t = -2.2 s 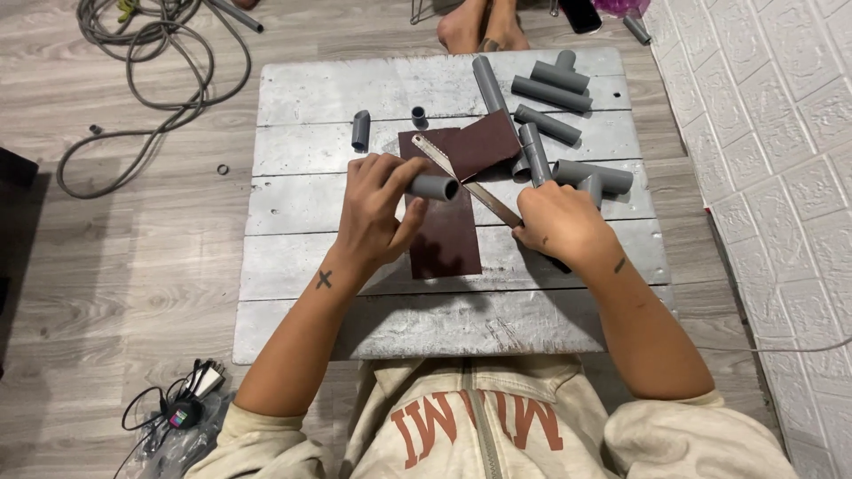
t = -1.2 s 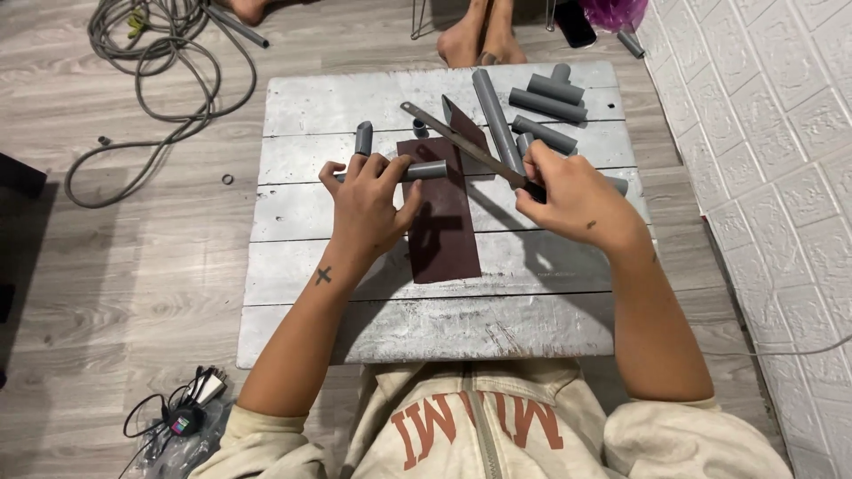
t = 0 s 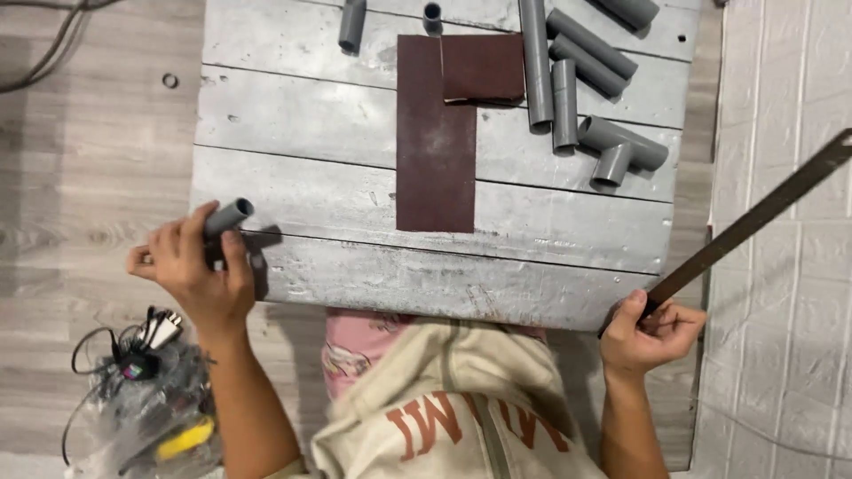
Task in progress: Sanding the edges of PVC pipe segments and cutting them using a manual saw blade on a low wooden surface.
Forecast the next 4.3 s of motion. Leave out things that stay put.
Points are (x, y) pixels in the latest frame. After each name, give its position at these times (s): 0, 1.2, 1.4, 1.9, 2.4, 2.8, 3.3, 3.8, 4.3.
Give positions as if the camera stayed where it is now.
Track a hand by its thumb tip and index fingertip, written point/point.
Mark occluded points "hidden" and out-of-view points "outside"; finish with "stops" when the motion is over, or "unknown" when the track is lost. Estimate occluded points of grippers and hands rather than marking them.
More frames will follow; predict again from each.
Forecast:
short gray PVC pipe: (213, 224) (201, 278) (205, 282) (422, 191) stops
metal saw blade with black handle: (736, 232) (659, 131) (679, 149) (473, 219) (469, 196) (471, 198) (467, 211) (461, 209) (451, 192)
low gray wooden table: (442, 144) (392, 128) (405, 129) (389, 135) stops
left hand: (231, 230)/(218, 204) (213, 270)/(205, 265) (209, 294)/(189, 265) (432, 195)/(423, 180) (434, 196)/(428, 186) (432, 194)/(424, 181) (433, 195)/(425, 185) stops
right hand: (643, 295)/(661, 320) (619, 196)/(647, 198) (632, 217)/(670, 212) (498, 267)/(503, 287) (483, 264)/(502, 261) (489, 266)/(505, 271) (487, 285)/(501, 292) (475, 279)/(494, 290) (475, 253)/(485, 273)

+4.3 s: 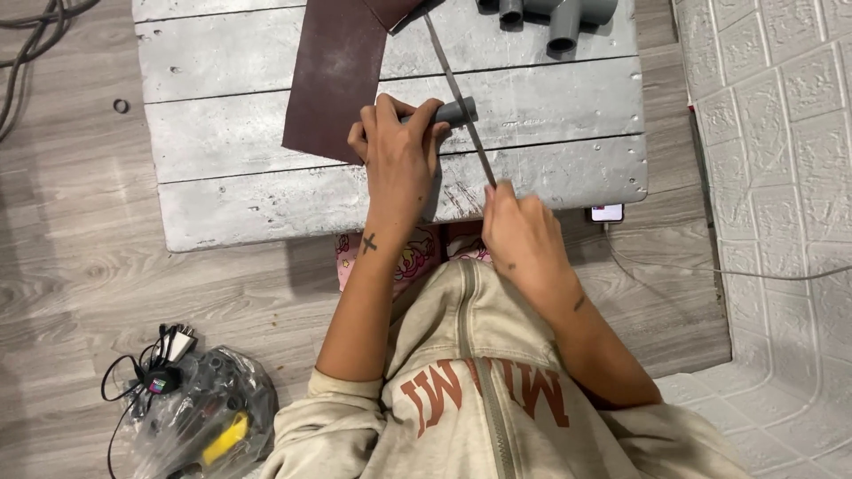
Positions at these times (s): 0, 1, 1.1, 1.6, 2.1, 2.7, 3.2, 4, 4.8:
metal saw blade with black handle: (466, 113) (461, 105) (471, 138) (478, 154) (477, 143) (459, 91) (456, 89) (480, 142) (468, 120)
right hand: (490, 188)/(493, 210) (480, 194)/(480, 213) (485, 229)/(495, 249) (497, 234)/(508, 265) (496, 222)/(506, 254) (477, 162)/(481, 189) (479, 158)/(484, 189) (499, 222)/(511, 252) (486, 196)/(494, 227)

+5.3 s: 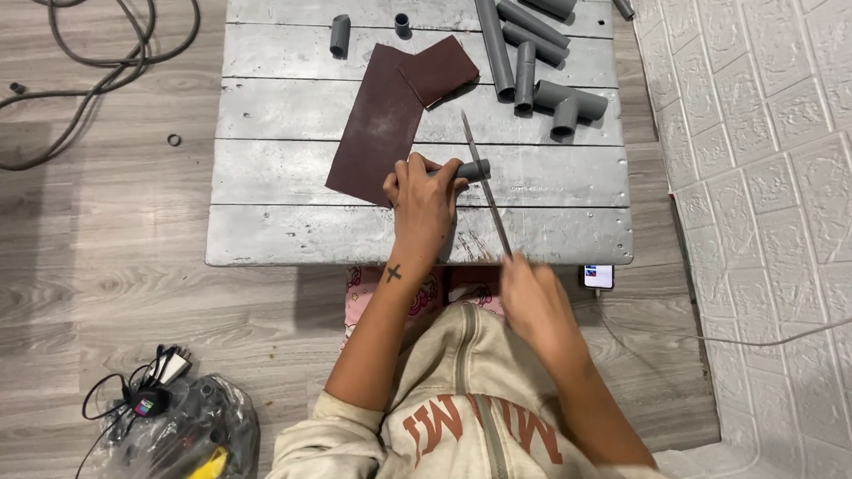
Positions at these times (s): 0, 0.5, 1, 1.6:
short gray PVC pipe: (455, 172) (283, 164) (237, 204) (238, 187)
metal saw blade with black handle: (489, 193) (691, 177) (668, 191) (733, 141)
low gray wooden table: (419, 106) (446, 113) (451, 119) (469, 147)
left hand: (469, 178)/(457, 167) (316, 184)/(297, 149) (239, 212)/(229, 207) (251, 195)/(231, 175)
right hand: (502, 272)/(510, 281) (652, 257)/(637, 274) (653, 252)/(639, 279) (699, 230)/(678, 232)

